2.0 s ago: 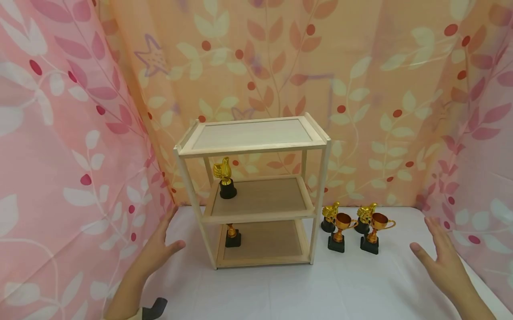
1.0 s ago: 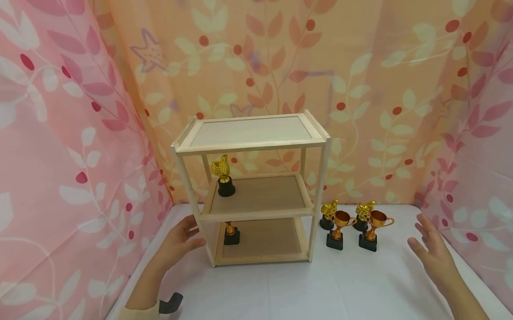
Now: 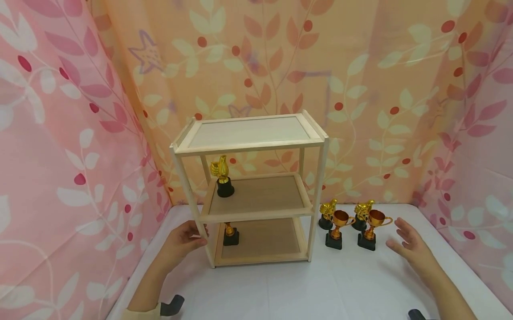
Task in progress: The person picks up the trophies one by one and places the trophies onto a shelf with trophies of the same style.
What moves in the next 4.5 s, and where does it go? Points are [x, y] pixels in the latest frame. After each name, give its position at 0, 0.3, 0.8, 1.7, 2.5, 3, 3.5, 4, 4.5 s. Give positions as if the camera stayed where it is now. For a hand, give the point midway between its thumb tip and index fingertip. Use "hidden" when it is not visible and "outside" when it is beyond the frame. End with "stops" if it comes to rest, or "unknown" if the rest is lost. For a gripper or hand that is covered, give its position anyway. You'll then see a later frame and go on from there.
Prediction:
bronze cup trophy with black base: [371, 229] [371, 229] [371, 229] [372, 229] [377, 224] [380, 215] [384, 206] [376, 199] [362, 208]
right hand: [395, 230] [390, 229] [381, 233] [371, 240] [376, 234] [380, 226] [383, 217] [373, 213] [360, 223]

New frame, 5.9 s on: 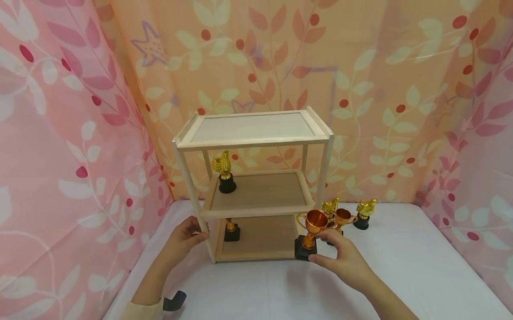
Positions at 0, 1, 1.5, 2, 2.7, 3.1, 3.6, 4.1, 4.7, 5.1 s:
bronze cup trophy with black base: [310, 235] [285, 241] [276, 243] [272, 239] [263, 232] [259, 229] [256, 227] stops
right hand: [310, 248] [287, 253] [278, 252] [274, 249] [264, 239] [260, 235] [257, 233] stops

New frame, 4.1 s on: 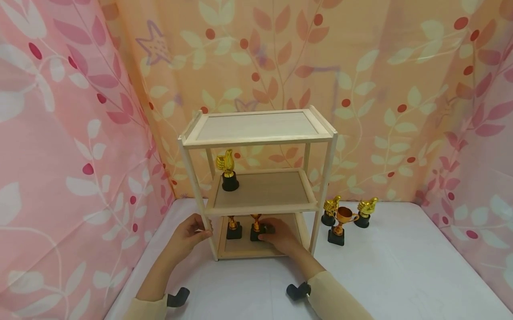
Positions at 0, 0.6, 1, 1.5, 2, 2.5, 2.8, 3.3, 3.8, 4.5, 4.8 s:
right hand: [258, 230] [257, 229] [257, 229] [260, 228] [261, 231] [257, 239] [261, 240] [280, 232] [314, 214] [345, 199] [349, 200]

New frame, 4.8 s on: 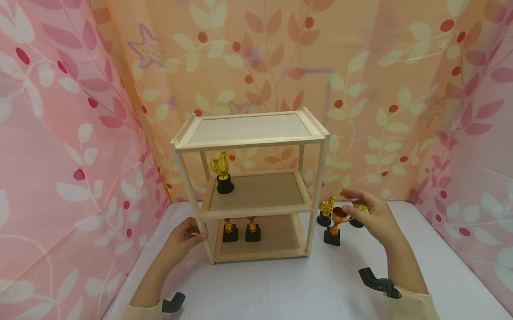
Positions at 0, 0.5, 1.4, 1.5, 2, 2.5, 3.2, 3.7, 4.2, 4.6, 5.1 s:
bronze cup trophy with black base: [336, 227] [336, 227] [336, 227] [336, 227] [335, 226] [336, 226] [336, 221] [339, 215] [345, 204] [352, 193] [359, 187]
right hand: [343, 200] [345, 209] [342, 228] [340, 231] [338, 235] [337, 237] [338, 230] [340, 224] [345, 214] [350, 206] [354, 200]

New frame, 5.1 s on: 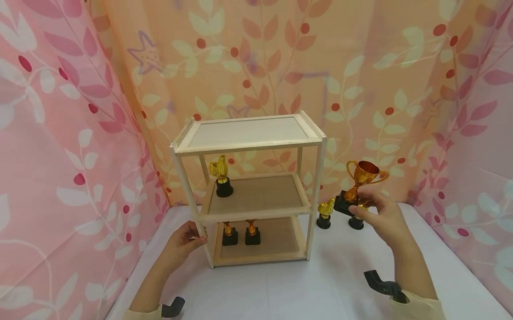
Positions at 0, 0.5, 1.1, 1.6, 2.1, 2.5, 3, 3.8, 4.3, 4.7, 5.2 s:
bronze cup trophy with black base: [356, 188] [356, 187] [345, 194] [322, 204] [300, 212] [285, 220] [271, 232] [261, 244] [268, 240] [272, 235] [272, 235]
right hand: [353, 201] [352, 203] [342, 211] [319, 222] [300, 229] [286, 235] [273, 244] [265, 254] [270, 248] [273, 243] [273, 243]

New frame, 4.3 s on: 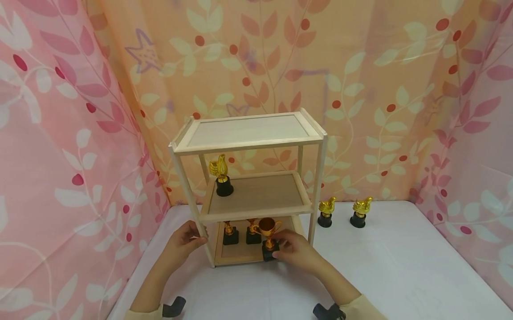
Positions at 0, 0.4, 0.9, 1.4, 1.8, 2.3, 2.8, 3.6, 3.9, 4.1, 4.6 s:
bronze cup trophy with black base: [269, 239] [273, 235] [273, 234] [274, 232] [276, 230] stops
right hand: [271, 248] [274, 243] [274, 242] [276, 238] [277, 235] stops

